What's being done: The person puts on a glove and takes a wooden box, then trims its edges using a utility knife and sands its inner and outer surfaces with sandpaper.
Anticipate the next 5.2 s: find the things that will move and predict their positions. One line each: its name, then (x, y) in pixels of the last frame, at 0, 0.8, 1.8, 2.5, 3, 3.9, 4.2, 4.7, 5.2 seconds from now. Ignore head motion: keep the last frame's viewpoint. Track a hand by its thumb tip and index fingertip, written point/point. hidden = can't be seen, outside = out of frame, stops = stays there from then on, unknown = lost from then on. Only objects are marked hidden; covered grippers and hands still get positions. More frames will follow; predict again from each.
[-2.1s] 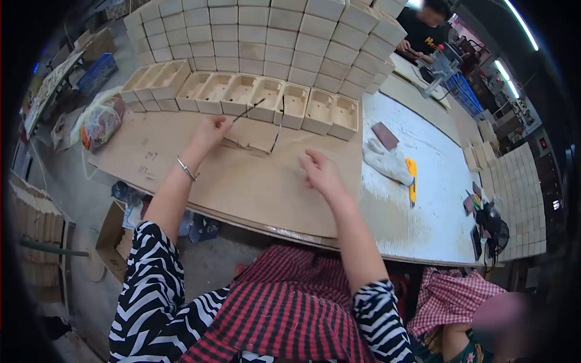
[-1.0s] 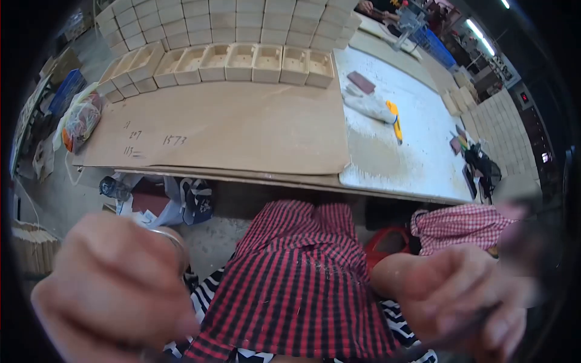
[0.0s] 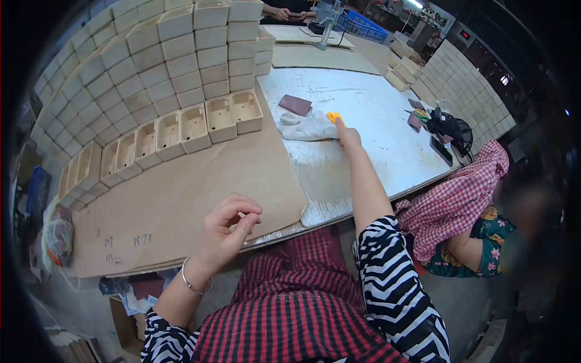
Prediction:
hollow wooden box: (264, 38) (264, 38) (264, 38) (264, 38) (264, 38) (264, 38) (263, 37) (270, 44) (294, 69)
short stack of wooden boxes: (263, 62) (263, 62) (263, 62) (263, 62) (263, 62) (263, 62) (262, 58) (270, 68) (293, 99)
left hand: (252, 215)/(258, 211) (323, 177)/(323, 169) (338, 229)/(335, 227) (348, 230)/(346, 227) (341, 205)/(339, 203) (284, 60)/(266, 62) (269, 59)/(247, 67) (279, 71)/(265, 72) (297, 106)/(283, 101)
right hand: (335, 120)/(340, 136) (319, 190)/(312, 182) (295, 171)/(268, 179) (302, 155)/(265, 170) (373, 124)/(336, 152) (283, 44)/(274, 50) (277, 44)/(266, 51) (283, 58)/(273, 66) (307, 86)/(295, 92)

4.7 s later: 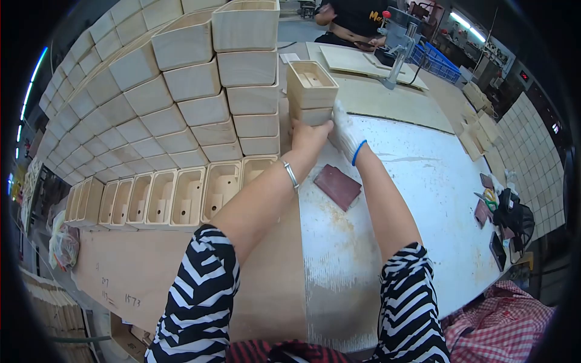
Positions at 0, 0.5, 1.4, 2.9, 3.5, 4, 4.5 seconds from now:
wooden box with round logo: (246, 25) (246, 25) (246, 25) (246, 25) (246, 25) (261, 24) hidden
hollow wooden box: (312, 83) (340, 146) (347, 178) stops
short stack of wooden boxes: (311, 119) (331, 189) (328, 215) stops
left hand: (325, 123)/(306, 119) (336, 200)/(319, 180) outside outside (198, 229)/(197, 213) (282, 34)/(277, 7) outside
right hand: (333, 104)/(320, 109) (357, 168)/(340, 166) (400, 324)/(381, 291) (225, 344)/(233, 322) (311, 335)/(312, 327) (341, 310)/(346, 300) (346, 311)/(359, 298)

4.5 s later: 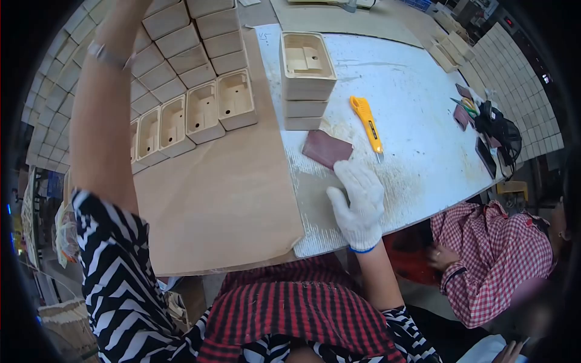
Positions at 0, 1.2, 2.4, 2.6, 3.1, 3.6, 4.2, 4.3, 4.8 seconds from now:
wooden box with round logo: hidden (222, 205) (225, 198) (220, 195) (220, 205) (205, 203) (225, 218) (226, 227) (238, 205)
folded maroon sandpaper: (327, 149) (216, 234) (216, 237) (203, 232) (249, 262) (305, 229) (233, 204) (215, 211) (284, 166)
right hand: (334, 189)/(341, 166) (227, 243)/(203, 233) (222, 247)/(197, 236) (220, 246)/(195, 235) (252, 268)/(231, 253) (310, 246)/(303, 230) (258, 224)/(233, 200) (249, 225)/(217, 203) (301, 179)/(278, 156)

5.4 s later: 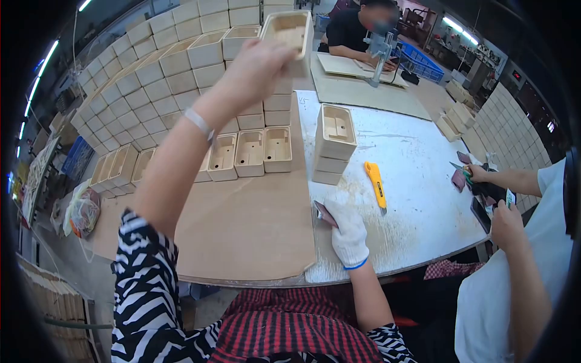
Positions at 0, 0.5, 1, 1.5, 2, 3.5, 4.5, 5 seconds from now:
hollow wooden box: (337, 131) (337, 131) (337, 131) (329, 147) (265, 238) (244, 235) stops
folded maroon sandpaper: (325, 214) (327, 212) (329, 212) (353, 204) (326, 220) hidden (311, 217) (311, 217)
yellow utility knife: (376, 185) (376, 185) (376, 185) (376, 185) (376, 185) (326, 220) (316, 227) (316, 230)
left hand: (277, 72)/(293, 59) (275, 44)/(284, 36) (317, 78)/(330, 60) (316, 185)/(318, 175) (243, 269)/(247, 257) (246, 257)/(238, 200) (242, 251)/(240, 202) (244, 252)/(241, 202)
right hand: (339, 221)/(330, 204) (340, 222)/(333, 204) (335, 219)/(332, 203) (349, 212)/(352, 195) (343, 217)/(349, 193) (311, 203)/(311, 194) (283, 230)/(290, 226) (286, 235)/(289, 230)

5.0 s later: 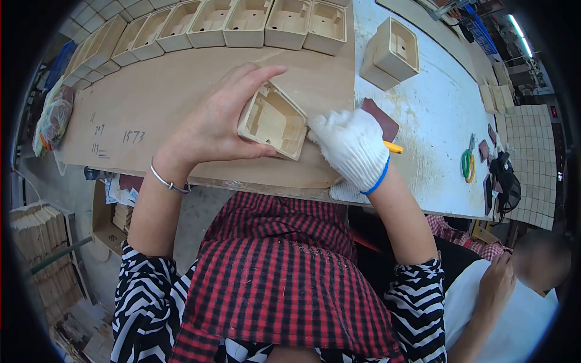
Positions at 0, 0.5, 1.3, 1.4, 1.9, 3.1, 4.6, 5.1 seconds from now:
yellow utility knife: (357, 136) (357, 134) (355, 134) (353, 140) (354, 139) (343, 173) (339, 152) (339, 149)
right hand: (322, 132)/(328, 127) (319, 127)/(329, 124) (315, 129)/(326, 125) (312, 135)/(322, 130) (312, 138)/(321, 134) (313, 158)/(318, 155) (317, 157)/(320, 146) (319, 154)/(320, 144)

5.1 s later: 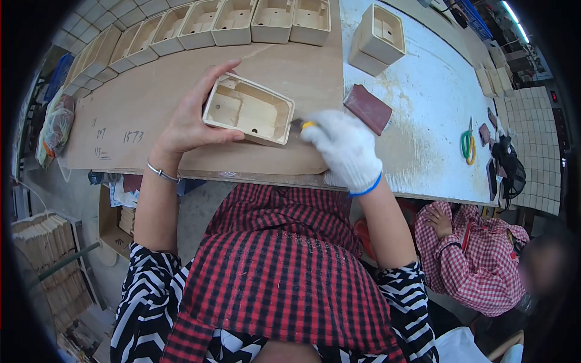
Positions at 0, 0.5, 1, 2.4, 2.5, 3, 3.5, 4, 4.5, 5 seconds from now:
hollow wooden box: (249, 109) (246, 108) (246, 108) (264, 97) (262, 97) (254, 95) (248, 100) (253, 125) (263, 123) (278, 122)
yellow utility knife: (329, 133) (318, 144) (334, 118) (334, 112) (335, 110) (333, 114) (344, 131) (347, 140) (339, 109) (343, 104)
left hand: (242, 137)/(239, 64) (239, 135)/(234, 63) (237, 135)/(234, 62) (254, 118)/(275, 47) (252, 118)/(273, 47) (245, 120)/(259, 45) (222, 101)/(207, 69) (269, 107)/(264, 70) (251, 145)/(260, 96) (253, 133)/(273, 99)
right hand: (308, 139)/(309, 129) (300, 137)/(302, 127) (311, 123)/(316, 114) (323, 111)/(326, 103) (322, 110)/(325, 103) (318, 115)/(322, 107) (333, 133)/(335, 131) (343, 139)/(341, 138) (331, 113)/(329, 93) (336, 106)/(332, 88)

